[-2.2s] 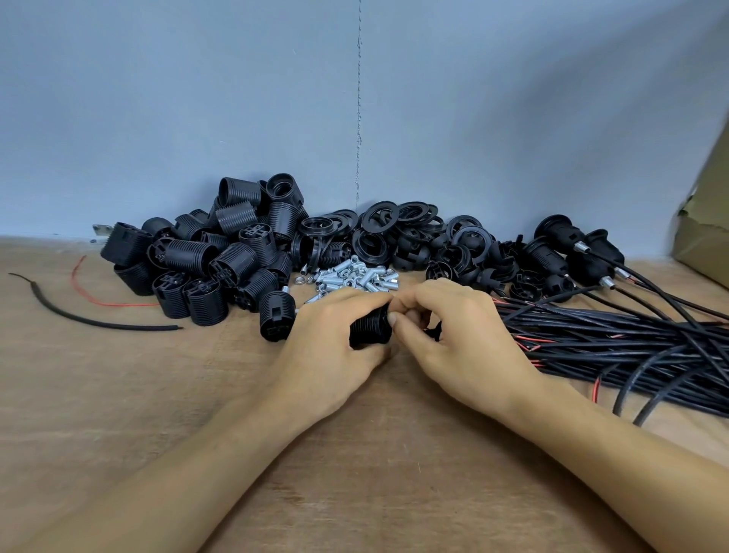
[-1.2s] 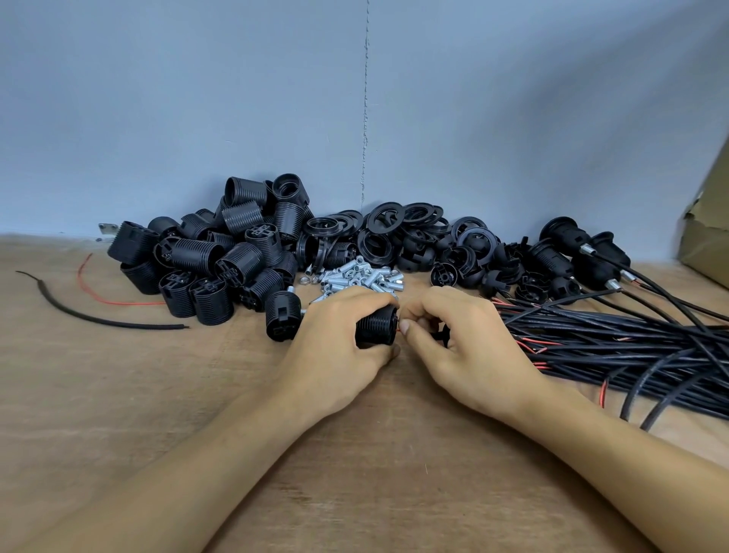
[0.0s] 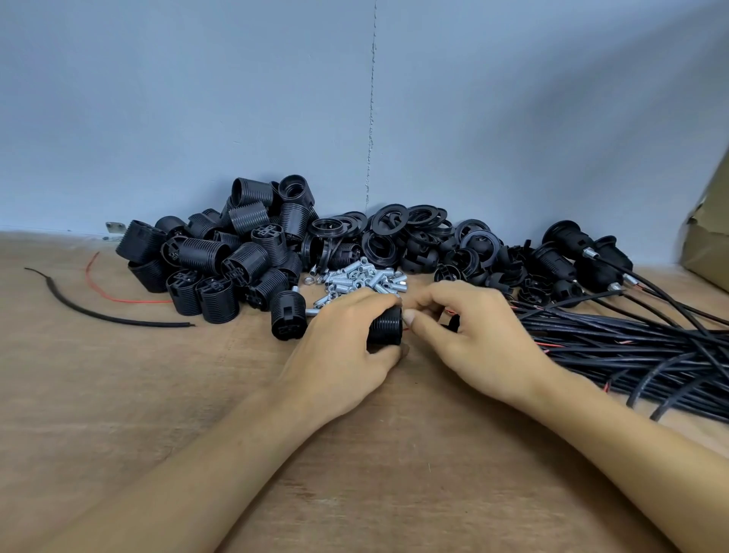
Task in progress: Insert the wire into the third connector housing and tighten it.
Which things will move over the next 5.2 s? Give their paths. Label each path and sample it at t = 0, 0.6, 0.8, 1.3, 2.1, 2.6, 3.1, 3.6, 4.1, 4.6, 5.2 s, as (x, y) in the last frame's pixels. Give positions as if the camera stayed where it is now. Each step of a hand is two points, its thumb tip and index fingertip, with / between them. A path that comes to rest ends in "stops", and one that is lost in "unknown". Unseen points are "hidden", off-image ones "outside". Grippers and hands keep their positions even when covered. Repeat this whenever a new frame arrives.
black threaded socket housing: (384, 326) (392, 326) (397, 324) (393, 324) (381, 313) (390, 320) (385, 314) (385, 309) (389, 311) (385, 318) (384, 321)
black socket cap with metal stem: (452, 324) (449, 319) (445, 322) (434, 326) (419, 317) (420, 332) (419, 325) (421, 310) (425, 313) (412, 317) (410, 325)
black two-wire cable: (530, 335) (481, 323) (478, 327) (470, 333) (462, 324) (449, 341) (454, 335) (459, 315) (462, 319) (451, 325) (448, 337)
left hand: (405, 343)/(405, 311) (432, 349)/(414, 309) (437, 345)/(407, 312) (427, 335)/(413, 323) (421, 315)/(397, 294) (431, 317)/(394, 307) (424, 313)/(396, 300) (412, 290)/(411, 291) (397, 291)/(404, 299) (392, 285)/(392, 309) (378, 287)/(377, 319)
right hand: (405, 314)/(404, 319) (430, 347)/(431, 304) (427, 352)/(428, 318) (411, 356)/(419, 308) (412, 337)/(407, 307) (403, 346)/(399, 319) (407, 341)/(402, 306) (408, 320)/(405, 289) (420, 306)/(404, 300) (403, 322)/(389, 308) (398, 336)/(395, 318)

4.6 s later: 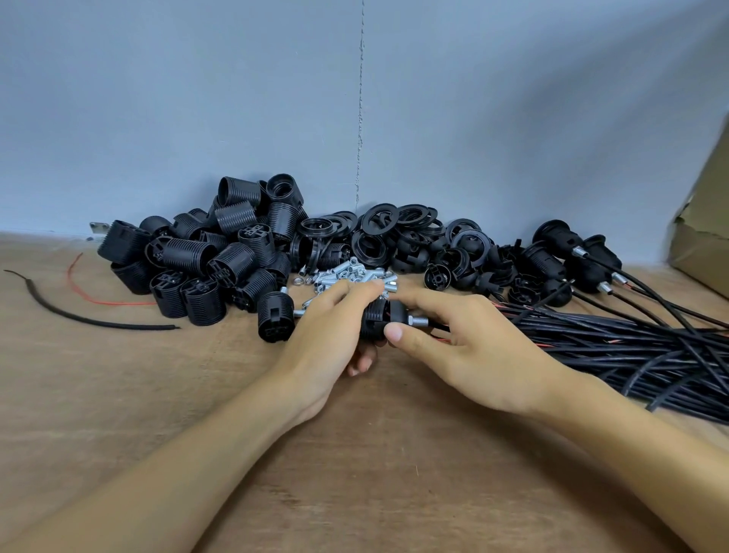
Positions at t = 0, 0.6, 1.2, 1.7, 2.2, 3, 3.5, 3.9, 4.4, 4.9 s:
black threaded socket housing: (374, 319) (372, 322) (375, 322) (367, 321) (369, 335) (367, 337) (370, 336) (369, 336) (370, 332) (384, 323)
black socket cap with metal stem: (400, 318) (398, 326) (400, 330) (399, 331) (399, 337) (390, 340) (396, 337) (393, 337) (395, 328) (407, 327)
black two-wire cable: (440, 326) (437, 338) (435, 342) (434, 343) (436, 343) (425, 346) (433, 342) (430, 340) (434, 335) hidden
left hand: (380, 285)/(381, 310) (366, 288)/(365, 320) (364, 285)/(366, 314) (367, 284)/(368, 313) (379, 306)/(370, 319) (348, 307)/(343, 330) (354, 305)/(363, 322) (351, 305)/(360, 320) (357, 310)/(357, 317) (385, 277)/(380, 312)
right hand: (391, 323)/(377, 309) (386, 338)/(384, 319) (381, 342)/(388, 324) (379, 345)/(383, 323) (379, 356)/(370, 314) (366, 361)/(376, 335) (369, 359)/(377, 333) (368, 359)/(381, 335) (377, 341)/(380, 335) (405, 299)/(400, 343)

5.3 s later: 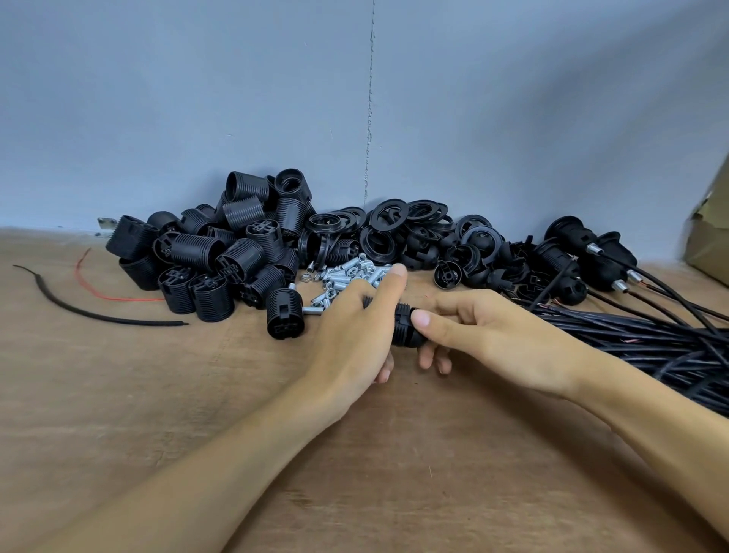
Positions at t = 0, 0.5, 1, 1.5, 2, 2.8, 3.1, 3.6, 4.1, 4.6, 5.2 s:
black threaded socket housing: (401, 325) (398, 332) (398, 335) (398, 327) (413, 296) (411, 320) (403, 323) (412, 321) stops
black socket cap with metal stem: (419, 330) (413, 340) (412, 342) (410, 334) (442, 296) (439, 320) (432, 321) (438, 324) (444, 324) stops
black plastic shade ring: (388, 214) (388, 214) (388, 214) (388, 214) (388, 214) (388, 214) (388, 214) (388, 214) (388, 214) (387, 211) (388, 274)
left hand: (392, 263)/(386, 312) (361, 290)/(371, 322) (361, 287)/(370, 321) (373, 283)/(370, 319) (403, 295)/(403, 282) (375, 319)/(384, 287) (360, 317)/(376, 285) (403, 339)/(424, 287) (414, 330)/(417, 304) (414, 330)/(409, 298) (366, 268)/(355, 243)
right hand: (410, 314)/(396, 334) (407, 327)/(417, 351) (404, 330)/(406, 347) (401, 319)/(388, 322) (421, 313)/(417, 278) (410, 338)/(408, 299) (407, 342)/(404, 300) (424, 287)/(417, 289) (407, 243)/(394, 232) (402, 208)/(396, 205) (404, 245)/(413, 278)

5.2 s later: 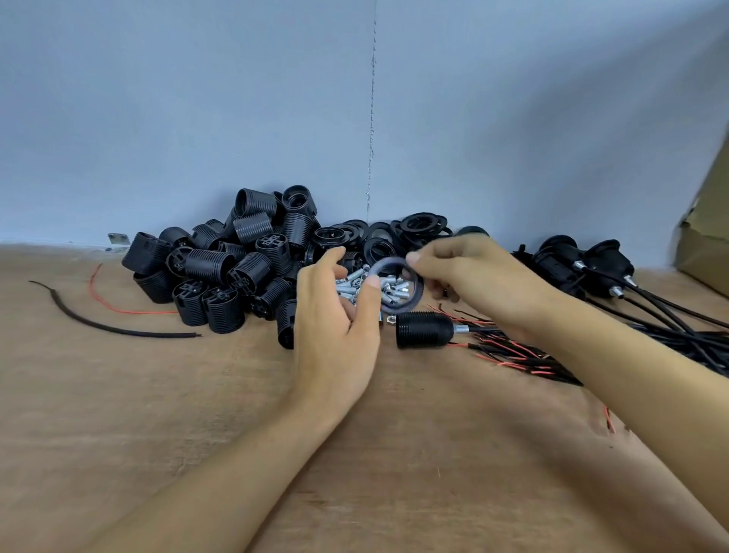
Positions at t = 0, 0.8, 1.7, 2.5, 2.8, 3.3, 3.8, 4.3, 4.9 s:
black threaded socket housing: (418, 330) (413, 300) (413, 305) (420, 304) (424, 304) (429, 301) (428, 302) (434, 308) (435, 304)
black socket cap with metal stem: (447, 328) (442, 306) (440, 313) (448, 309) (452, 307) (458, 306) (459, 302) (464, 309) (466, 305)
black two-wire cable: (484, 331) (478, 312) (473, 325) hidden hidden hidden hidden hidden hidden
black plastic shade ring: (394, 285) (385, 290) (388, 296) (397, 296) (404, 299) (409, 295) (407, 302) (415, 307) (418, 302)
left hand: (372, 280)/(361, 256) (381, 295)/(375, 302) (390, 305)/(400, 289) (394, 299)/(396, 312) (401, 322)/(402, 319) (403, 322)/(405, 317) (403, 307)/(397, 289) (410, 339)/(419, 283) (405, 314)/(407, 306)
right hand: (408, 257)/(417, 288) (435, 322)/(429, 284) (430, 332)/(423, 290) (438, 321)/(422, 283) (441, 315)/(426, 281) (448, 306)/(427, 288) (450, 307)/(430, 283) (458, 292)/(452, 322) (461, 290)/(442, 301)

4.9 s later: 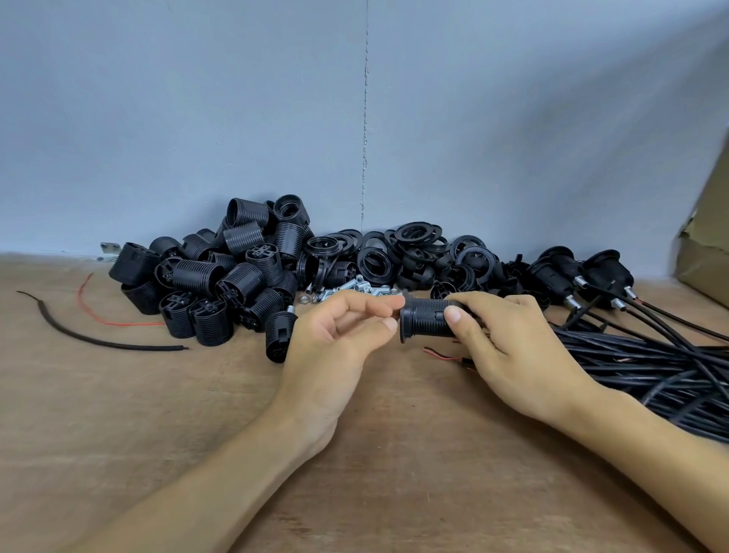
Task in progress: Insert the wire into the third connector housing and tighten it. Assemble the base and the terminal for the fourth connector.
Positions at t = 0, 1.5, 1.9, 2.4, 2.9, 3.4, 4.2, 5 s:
black threaded socket housing: (426, 317) (431, 303) (424, 325) (422, 317) (428, 272) (403, 271) (573, 254) (575, 255)
black socket cap with metal stem: (458, 318) (461, 305) (450, 320) (447, 315) (455, 266) (429, 260) hidden (592, 268)
black two-wire cable: hidden hidden hidden hidden hidden (643, 246) outside (693, 357)
black plastic shade ring: (407, 317) (414, 301) (408, 329) (405, 318) (417, 273) (393, 273) (566, 249) (569, 249)
left hand: (394, 328)/(396, 321) (362, 286)/(396, 297) (350, 281)/(395, 291) (337, 271)/(369, 275) (369, 289)/(402, 304) (370, 287)/(416, 305) (379, 291)/(419, 322) (431, 359)/(437, 352)
right hand: (452, 303)/(434, 314) (450, 305)/(446, 284) (445, 316)/(441, 296) (439, 327)/(431, 293) (476, 287)/(443, 256) (459, 266)/(421, 249) (575, 258)/(607, 252) (456, 294)/(457, 270)

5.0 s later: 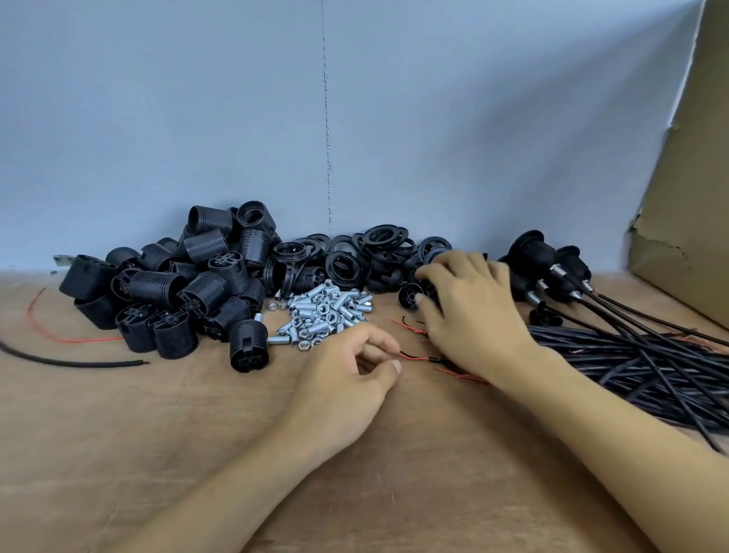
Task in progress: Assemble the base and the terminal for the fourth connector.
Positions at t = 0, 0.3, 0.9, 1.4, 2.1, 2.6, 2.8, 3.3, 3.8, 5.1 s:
black socket base cap: (411, 296) (406, 297) (394, 306) stops
small threaded metal tube: hidden hidden (338, 333) (338, 333) (337, 342) (345, 348) (355, 351) (367, 326) (369, 342) (362, 339)
small metal nut: (349, 338) (349, 338) (349, 338) (349, 338) (347, 350) (358, 359) (358, 359) (358, 359) (357, 353) (355, 339)
left hand: (397, 361)/(402, 353) (396, 364)/(402, 360) (325, 343)/(326, 317) (322, 336)/(323, 308) (319, 334)/(322, 322) (347, 344)/(350, 337) (351, 343)/(353, 343) (365, 345)/(357, 323) (361, 352)/(360, 351) (355, 335)/(360, 325)
right hand: (421, 294)/(423, 271) (397, 320)/(397, 303) (387, 337)/(380, 321) (357, 352)/(348, 335) (354, 355)/(342, 330) (363, 351)/(352, 339) (358, 356)/(347, 337) (377, 333)/(371, 323) (376, 344)/(371, 332) (366, 339)/(371, 346)

